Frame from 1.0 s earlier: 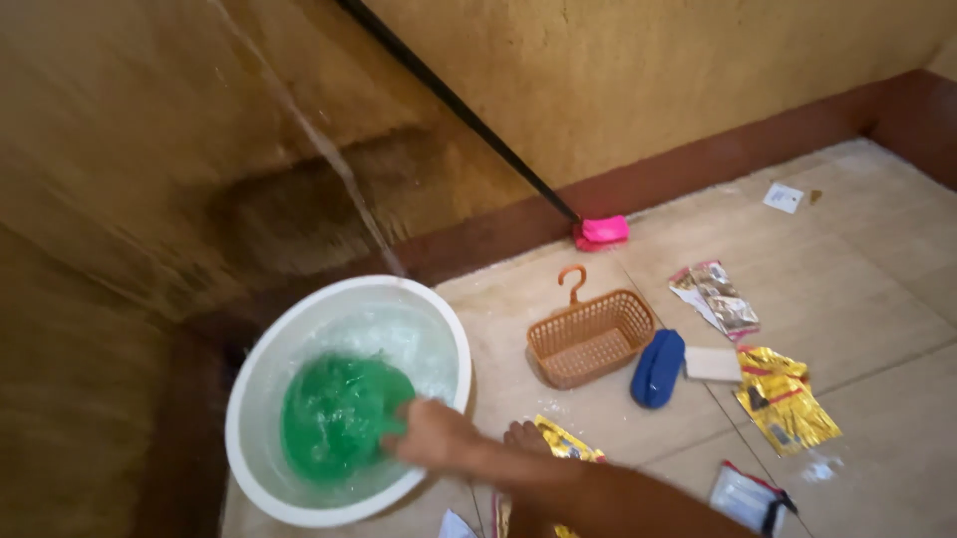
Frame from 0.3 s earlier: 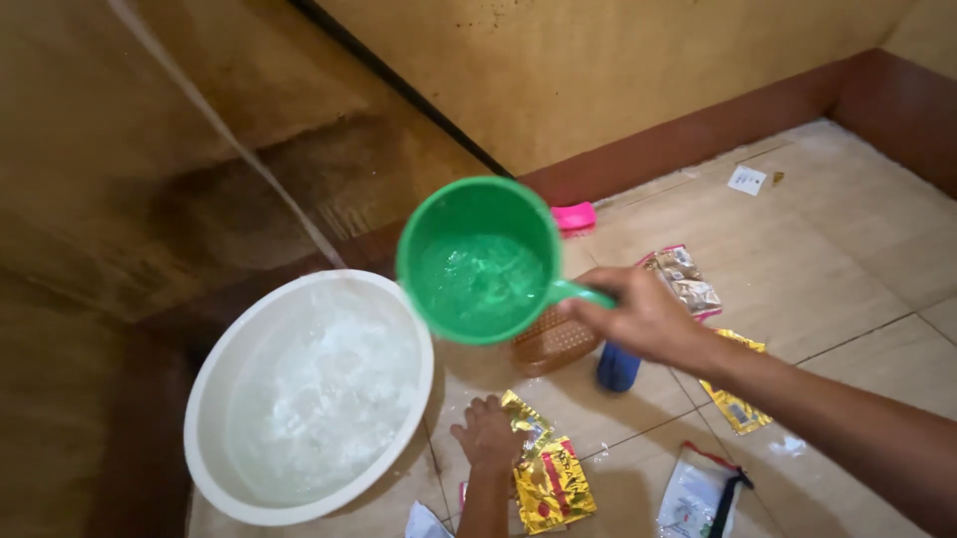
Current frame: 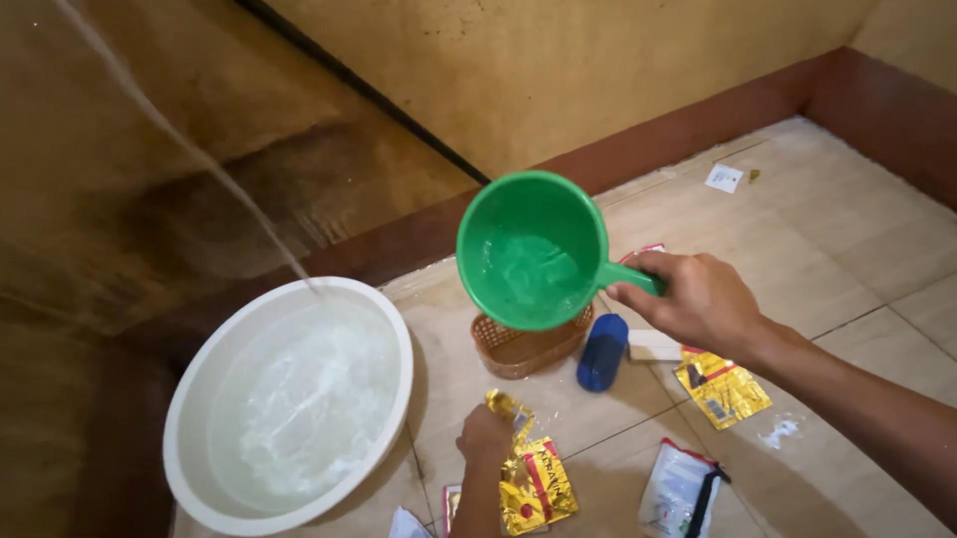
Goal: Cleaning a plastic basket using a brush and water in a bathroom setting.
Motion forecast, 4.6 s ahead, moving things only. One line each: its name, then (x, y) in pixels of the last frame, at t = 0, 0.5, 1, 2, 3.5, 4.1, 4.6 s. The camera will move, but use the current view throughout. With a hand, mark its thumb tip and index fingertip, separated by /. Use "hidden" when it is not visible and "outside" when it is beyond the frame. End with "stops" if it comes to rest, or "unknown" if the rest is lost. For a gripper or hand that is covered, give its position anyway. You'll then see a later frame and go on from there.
green plastic water dipper: (532, 251) (556, 274) (597, 235) (660, 221) (588, 295) (596, 282) (677, 210)
small gold foil sachet: (510, 411) (541, 384) (568, 350) (545, 336) stops
white sachet with red edge: (452, 505) (452, 505) (452, 505) (452, 505) (548, 420) (564, 409) (538, 270)
large gold sachet with red stripe: (537, 489) (537, 489) (537, 489) (545, 483) (574, 429) stops
left hand: (517, 419)/(491, 410) (517, 373)/(526, 347) (550, 315)/(550, 301) (546, 486)/(542, 434) (555, 403)/(550, 379) (566, 353)/(569, 339) (524, 274)/(524, 260)
right hand: (614, 292)/(623, 275) (638, 307)/(652, 285) (684, 276)/(707, 261) (728, 255)/(736, 280) (676, 319)/(698, 300) (689, 308)/(706, 284) (775, 254)/(794, 256)

